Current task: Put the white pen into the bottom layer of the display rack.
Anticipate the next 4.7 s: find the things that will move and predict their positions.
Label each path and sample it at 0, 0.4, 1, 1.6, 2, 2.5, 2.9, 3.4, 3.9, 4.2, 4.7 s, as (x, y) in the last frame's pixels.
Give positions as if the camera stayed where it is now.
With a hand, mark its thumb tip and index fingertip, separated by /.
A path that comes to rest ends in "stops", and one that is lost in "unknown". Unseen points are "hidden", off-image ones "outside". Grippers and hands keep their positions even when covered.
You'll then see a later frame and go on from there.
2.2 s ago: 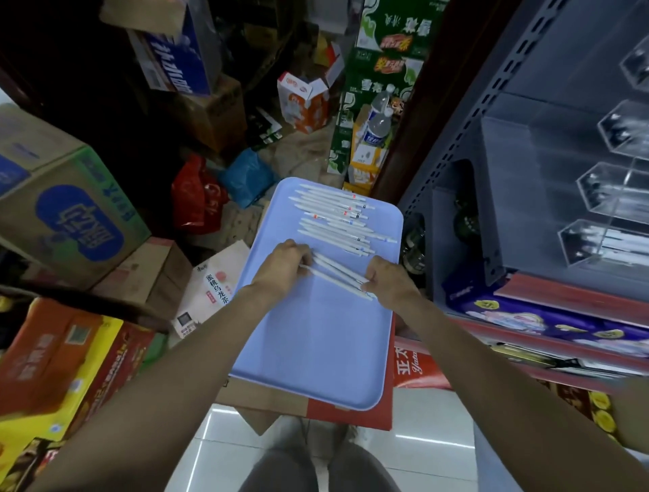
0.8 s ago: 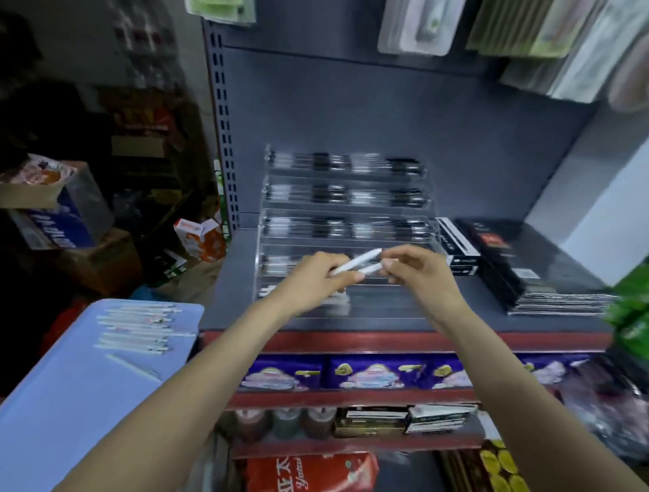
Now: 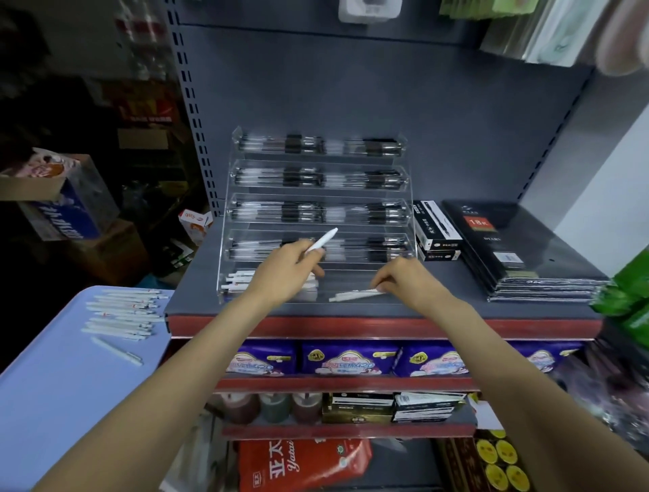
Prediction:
white pen: (318, 243) (330, 264) (357, 273) (364, 294) (358, 291) stops
white pen: (118, 351) (118, 351) (118, 351) (118, 351) (118, 351) (118, 351) (118, 351) (96, 349) (57, 324) (90, 272) (293, 228)
white pen: (114, 334) (114, 334) (114, 334) (114, 334) (114, 334) (114, 334) (114, 334) (101, 340) (66, 323) (97, 275) (315, 239)
left hand: (320, 247)/(325, 257) (320, 266)/(333, 261) (326, 273)/(330, 269) (353, 287)/(343, 292) (289, 264)/(296, 258) (53, 318)/(70, 312) (82, 360)/(102, 333) (71, 356)/(87, 334) (77, 322)/(87, 334) (106, 278)/(107, 295) (293, 245)/(296, 255)
right hand: (380, 282)/(371, 283) (381, 291)/(373, 294) (385, 272)/(380, 269) (374, 298)/(373, 288) (320, 266)/(314, 259) (91, 313)/(90, 307) (115, 351)/(126, 330) (112, 358)/(113, 352) (79, 349)/(82, 351) (111, 285)/(127, 272) (325, 240)/(331, 233)

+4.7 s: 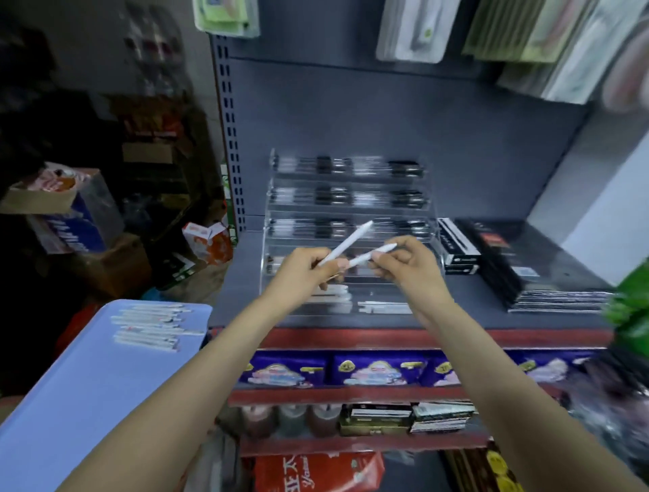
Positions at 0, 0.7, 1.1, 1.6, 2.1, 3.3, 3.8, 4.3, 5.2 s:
white pen: (345, 244) (377, 263) (371, 262) (396, 284) (414, 296) hidden hidden hidden hidden
white pen: (369, 256) (398, 284) (394, 294) (422, 299) (422, 299) hidden hidden hidden hidden
white pen: hidden hidden hidden hidden hidden (174, 343) (174, 343) (172, 352) (151, 286)
white pen: hidden hidden hidden hidden hidden (176, 338) (176, 338) (176, 347) (169, 285)
left hand: (345, 261)/(346, 270) (377, 281)/(375, 282) (360, 273)/(365, 270) (382, 285)/(387, 279) (394, 291)/(402, 290) (101, 307)/(109, 301) (104, 355)/(122, 327) (107, 356)/(122, 329) (140, 291)/(145, 298)
right hand: (374, 256)/(381, 250) (411, 285)/(406, 281) (428, 293)/(416, 293) (444, 275)/(433, 266) (451, 292)/(448, 270) (137, 300)/(135, 285) (159, 343)/(164, 335) (166, 348)/(175, 335) (134, 315)/(146, 325)

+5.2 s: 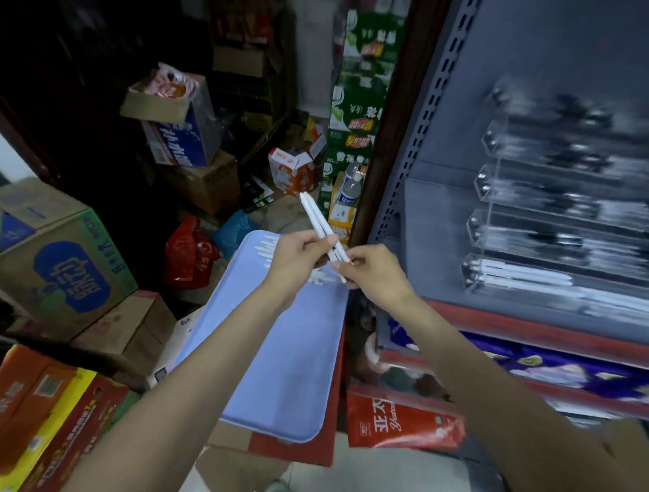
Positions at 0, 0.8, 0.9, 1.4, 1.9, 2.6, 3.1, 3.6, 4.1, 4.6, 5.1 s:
white pen: (318, 226) (647, 297) (647, 297) (647, 297) hidden hidden hidden hidden hidden hidden hidden
white pen: (326, 225) (588, 262) (586, 262) (591, 283) (599, 285) (609, 289) (603, 287) (607, 290) hidden hidden hidden
white pen: hidden hidden hidden hidden hidden hidden hidden hidden hidden (291, 261) (300, 274)
left hand: (335, 236)/(338, 245) outside outside/(643, 281) outside/(635, 311) outside outside outside outside (476, 242)/(478, 228) (262, 268)/(270, 257) (267, 271)/(283, 255)
right hand: (328, 262)/(336, 274) outside outside outside outside outside outside outside (545, 251)/(529, 231) (308, 275)/(307, 261) (325, 282)/(324, 272)

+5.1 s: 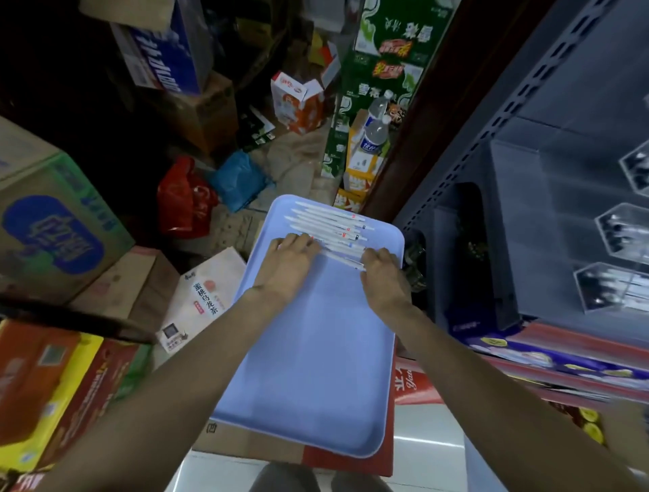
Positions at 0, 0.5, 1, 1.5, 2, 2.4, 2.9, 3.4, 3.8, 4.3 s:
white pen: (341, 260) (329, 269) (356, 249) outside outside outside outside outside outside hidden
white pen: (342, 253) (349, 262) (367, 237) outside outside outside outside outside outside outside
left hand: (302, 256)/(319, 235) (303, 266)/(307, 263) (345, 228)/(344, 219) outside outside outside outside outside outside outside
right hand: (370, 270)/(368, 256) (378, 272)/(376, 260) (370, 251)/(374, 253) outside outside outside outside outside outside outside

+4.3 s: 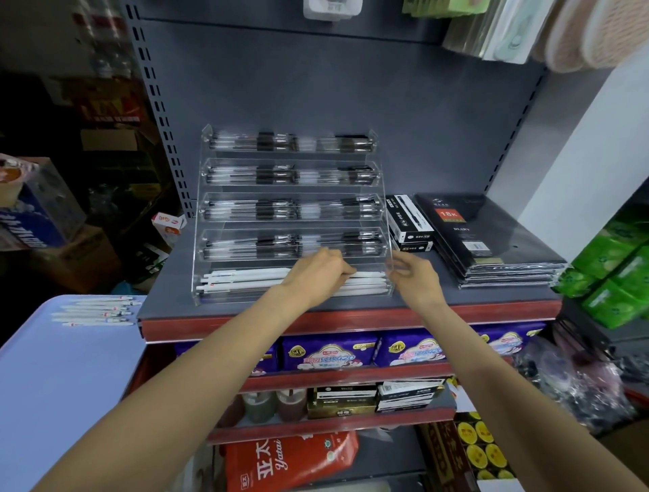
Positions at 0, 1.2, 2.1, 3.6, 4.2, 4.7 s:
white pen: (76, 319) (76, 319) (87, 341) (272, 232) (322, 258) (322, 275)
white pen: (80, 315) (80, 315) (91, 336) (216, 231) (269, 257) (277, 257)
left hand: (350, 268)/(357, 263) (6, 321)/(25, 312) (55, 344)/(71, 326) (219, 225)/(190, 183) (257, 241)/(239, 229) (264, 243)/(245, 234)
right hand: (389, 268)/(387, 252) (79, 314)/(85, 303) (101, 350)/(118, 345) (279, 198)/(272, 197) (324, 256)/(319, 250) (326, 272)/(320, 269)

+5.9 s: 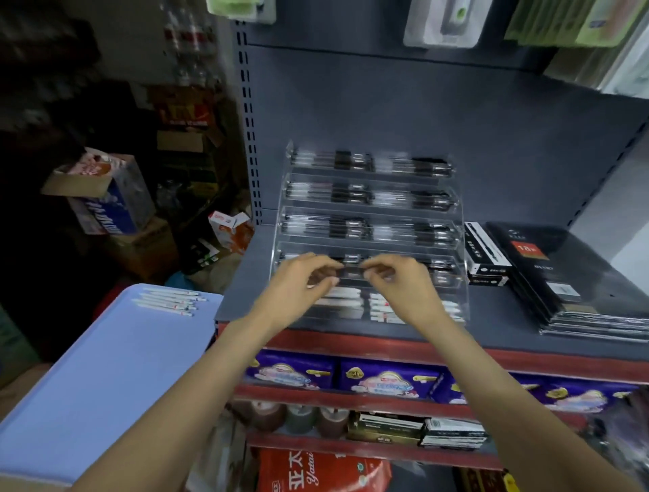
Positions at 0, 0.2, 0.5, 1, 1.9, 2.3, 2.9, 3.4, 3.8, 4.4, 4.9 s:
white pen: (165, 305) (165, 305) (165, 305) (165, 305) (118, 274) (201, 232) (376, 268) (381, 289) (385, 293) (384, 291) hidden
white pen: (167, 301) (167, 301) (167, 301) (167, 301) (133, 281) (222, 233) (364, 258) (347, 268) (348, 271) (353, 270) (317, 286)
left hand: (336, 277)/(343, 265) (224, 258)/(233, 248) (99, 282)/(110, 276) (123, 319)/(137, 294) (99, 288)/(98, 287) (184, 261)/(182, 261) (342, 234)/(346, 232) (309, 245)/(312, 244) (313, 245)/(317, 246) (318, 250)/(323, 251) (272, 267)/(263, 254)
right hand: (366, 273)/(358, 267) (266, 252)/(255, 248) (143, 270)/(138, 267) (166, 312)/(173, 301) (129, 270)/(129, 269) (205, 225)/(207, 216) (354, 258)/(346, 245) (393, 291)/(390, 283) (405, 288)/(403, 291) (400, 283)/(390, 278) (345, 287)/(341, 279)

